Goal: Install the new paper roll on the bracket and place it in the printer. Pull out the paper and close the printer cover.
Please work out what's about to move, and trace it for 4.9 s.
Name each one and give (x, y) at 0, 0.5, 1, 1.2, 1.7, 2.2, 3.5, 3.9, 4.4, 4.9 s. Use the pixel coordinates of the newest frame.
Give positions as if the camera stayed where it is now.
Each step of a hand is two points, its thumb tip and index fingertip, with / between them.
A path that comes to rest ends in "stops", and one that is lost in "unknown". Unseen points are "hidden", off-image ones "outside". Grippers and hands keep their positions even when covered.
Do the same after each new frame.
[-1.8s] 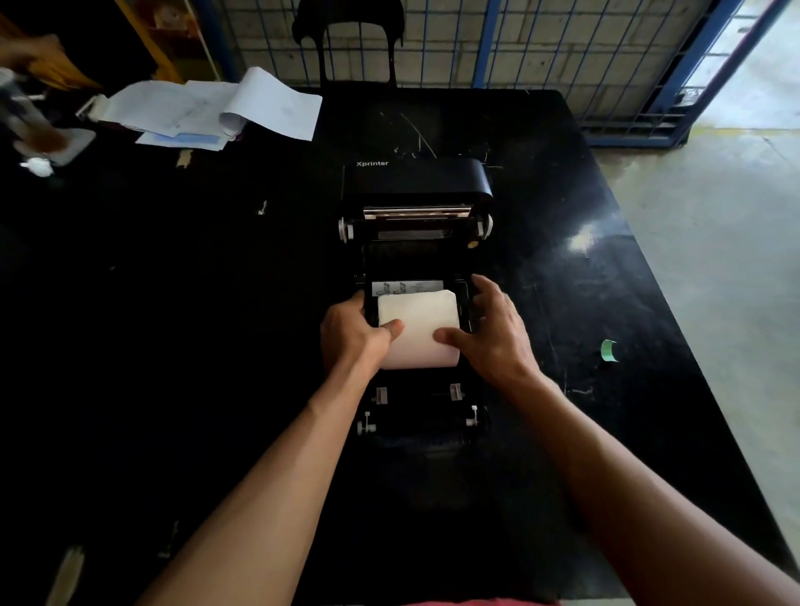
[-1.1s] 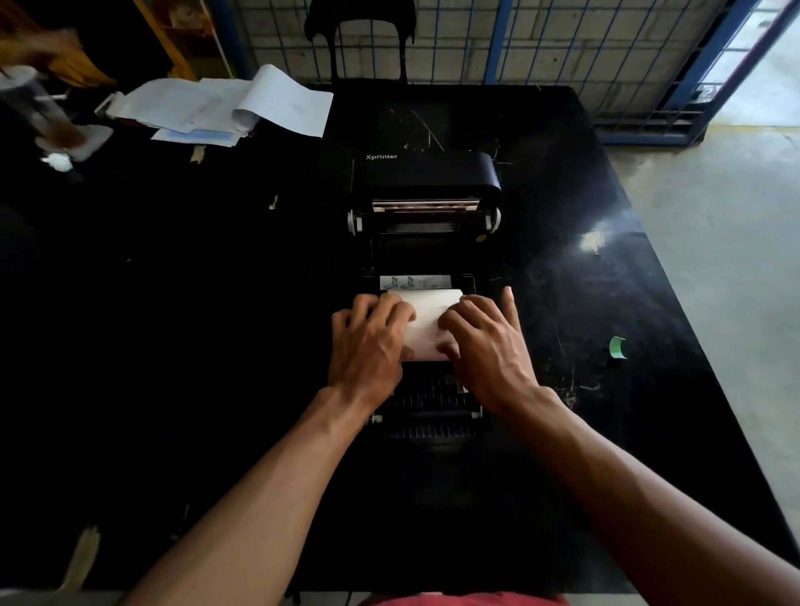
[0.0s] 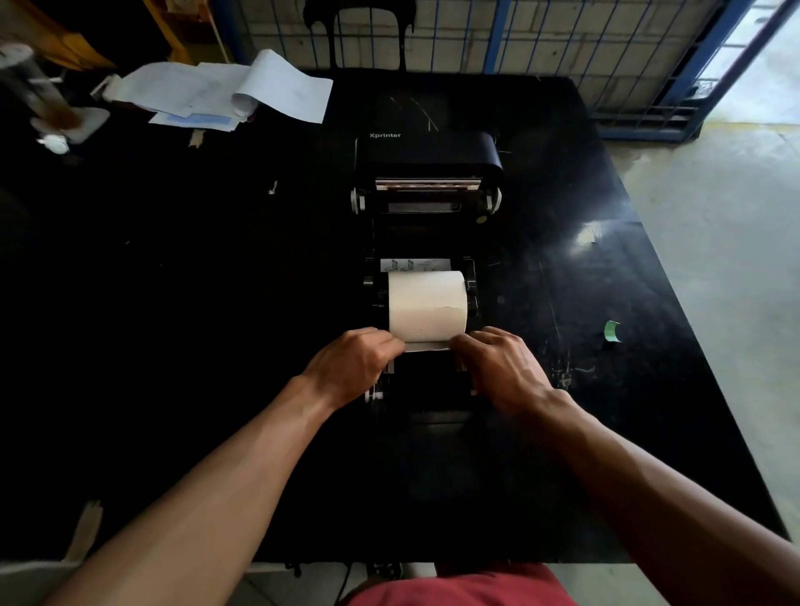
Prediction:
left hand: (374, 353)/(394, 349) (376, 354)/(398, 354) (400, 370)/(407, 356) (404, 377)/(407, 363) (407, 389)/(404, 366) (408, 405)/(417, 360) (404, 394)/(411, 340) (389, 385)/(406, 383) (383, 411)/(388, 424) (381, 448)/(402, 431)
right hand: (469, 367)/(452, 340) (463, 366)/(454, 361) (455, 370)/(446, 363) (449, 390)/(438, 362) (448, 397)/(440, 342) (460, 405)/(447, 337) (444, 405)/(443, 339) (459, 393)/(446, 369) (468, 418)/(464, 410) (457, 456)/(435, 404)

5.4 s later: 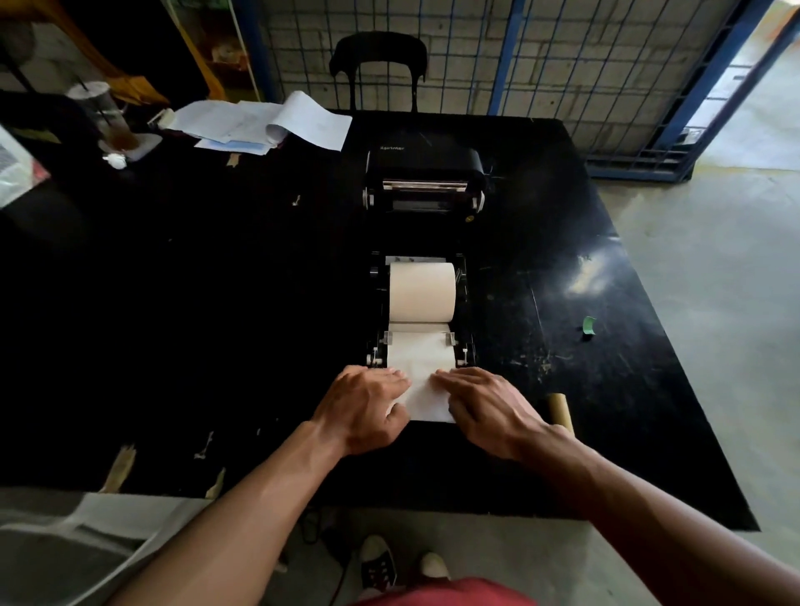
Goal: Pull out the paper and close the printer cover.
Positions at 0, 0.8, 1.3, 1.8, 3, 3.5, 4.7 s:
black printer cover: (424, 180) (424, 180) (424, 180) (427, 180) (424, 302) stops
left hand: (398, 405)/(401, 393) (397, 372)/(399, 370) (366, 199)/(370, 204) (383, 155)/(385, 186) (374, 337)/(364, 355) (376, 341)/(352, 334) (375, 337)/(351, 329)
right hand: (451, 398)/(433, 371) (446, 384)/(456, 379) (493, 218)/(490, 225) (469, 150)/(468, 183) (476, 338)/(468, 343) (472, 342)/(481, 338) (473, 339)/(480, 335)

